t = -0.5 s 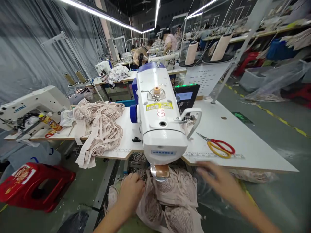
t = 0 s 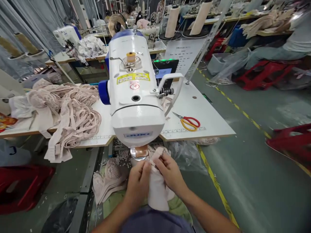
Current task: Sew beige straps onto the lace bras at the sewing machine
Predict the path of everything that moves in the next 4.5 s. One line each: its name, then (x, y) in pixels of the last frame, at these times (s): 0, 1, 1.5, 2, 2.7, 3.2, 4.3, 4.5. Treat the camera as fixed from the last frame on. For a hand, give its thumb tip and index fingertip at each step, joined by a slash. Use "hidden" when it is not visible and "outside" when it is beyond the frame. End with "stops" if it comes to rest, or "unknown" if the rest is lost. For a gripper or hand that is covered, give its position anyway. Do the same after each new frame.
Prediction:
beige lace bra: (158, 184) (157, 164) (158, 165) (153, 162) (155, 160) (152, 163) (150, 186) (148, 186)
left hand: (147, 163)/(146, 176) (137, 158)/(138, 151) (137, 159)/(137, 150) (135, 157)/(136, 152) (141, 157)/(142, 153) (135, 159)/(138, 155) (141, 178)/(143, 178) (141, 178)/(142, 178)
right hand: (154, 156)/(152, 159) (143, 134)/(144, 136) (143, 134)/(145, 137) unknown

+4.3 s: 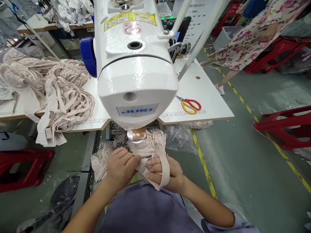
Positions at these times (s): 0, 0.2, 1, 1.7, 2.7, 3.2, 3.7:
beige lace bra: (146, 167) (145, 167) (146, 169) (150, 173) hidden hidden (155, 184)
beige strap: hidden hidden hidden hidden (160, 84) (170, 130) (151, 154)
left hand: (137, 160)/(139, 160) (137, 160)/(138, 160) (136, 161)/(138, 163) (133, 165)/(135, 169) unknown
right hand: (149, 175)/(146, 178) (148, 175)/(145, 178) (156, 162)/(154, 155) (167, 160)/(175, 165) (151, 85)/(153, 84) (173, 129)/(160, 133) (150, 155)/(143, 157)

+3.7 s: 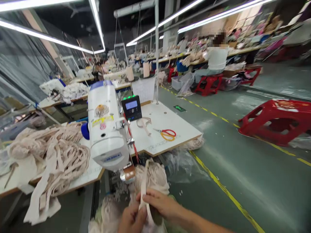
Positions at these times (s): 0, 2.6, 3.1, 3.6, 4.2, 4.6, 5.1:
beige lace bra: (155, 225) (138, 197) (139, 195) (140, 185) (141, 183) (140, 181) (142, 180)
left hand: (148, 204)/(150, 216) (129, 177)/(132, 170) (129, 178)/(131, 171) (127, 179)/(130, 176) (130, 183)/(131, 176) (127, 183)/(125, 174) (137, 183)/(133, 170)

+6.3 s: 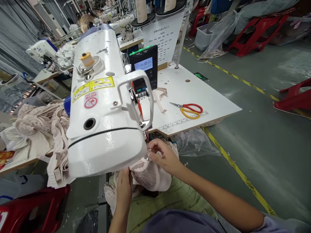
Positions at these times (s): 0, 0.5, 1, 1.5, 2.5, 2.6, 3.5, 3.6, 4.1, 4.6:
beige lace bra: (150, 175) (146, 177) (146, 177) (171, 205) (148, 189) (152, 190) (153, 190) (148, 189) (136, 190) (136, 198)
beige strap: hidden hidden hidden hidden (90, 197) (117, 203) hidden hidden hidden (147, 188)
right hand: (149, 152)/(150, 149) (147, 159)/(149, 154) (145, 160)/(147, 152) (160, 182)/(155, 184) (179, 171)/(181, 165) (164, 183)/(166, 182) (153, 173)/(153, 175) (151, 179)/(150, 179) (158, 206)/(153, 196) (157, 187)/(154, 188)

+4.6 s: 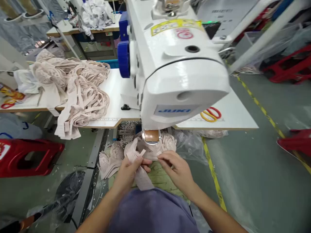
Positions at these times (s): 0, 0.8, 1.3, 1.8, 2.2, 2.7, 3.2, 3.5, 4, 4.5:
beige lace bra: (139, 162) (141, 154) (144, 155) (143, 152) (146, 153) (150, 153) (150, 151) (150, 151) (147, 143) (148, 141)
beige strap: (152, 157) (150, 152) (154, 154) (158, 157) (166, 159) (168, 156) (167, 155) (173, 148) hidden hidden
left hand: (142, 156)/(147, 160) (150, 158)/(149, 152) (153, 163)/(152, 166) (151, 157)/(151, 154) (156, 161)/(156, 158) (159, 159)/(156, 162) (160, 154)/(155, 158) (136, 153)/(140, 143) (146, 159)/(146, 138) (144, 148)/(153, 134)
right hand: (161, 159)/(158, 159) (154, 157)/(151, 157) (156, 164)/(155, 167) (163, 158)/(159, 157) (166, 161)/(166, 160) (162, 161)/(160, 160) (161, 157)/(159, 158) (165, 152)/(161, 150) unknown

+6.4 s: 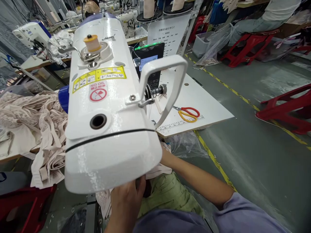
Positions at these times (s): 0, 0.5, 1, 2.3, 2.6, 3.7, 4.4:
red and yellow scissors: (186, 113) (186, 113) (186, 113) (186, 113) (186, 113) (189, 117) (173, 198)
beige lace bra: (148, 173) (149, 166) (150, 163) (148, 196) (150, 195) (143, 188) (143, 193)
beige strap: hidden hidden hidden (148, 185) (152, 185) (136, 199) (136, 200)
left hand: (139, 175)/(134, 157) (140, 174)/(134, 157) (140, 176)/(133, 157) (150, 183)/(153, 198) (148, 188)/(151, 199) (137, 181)/(141, 184) (136, 181)/(142, 192)

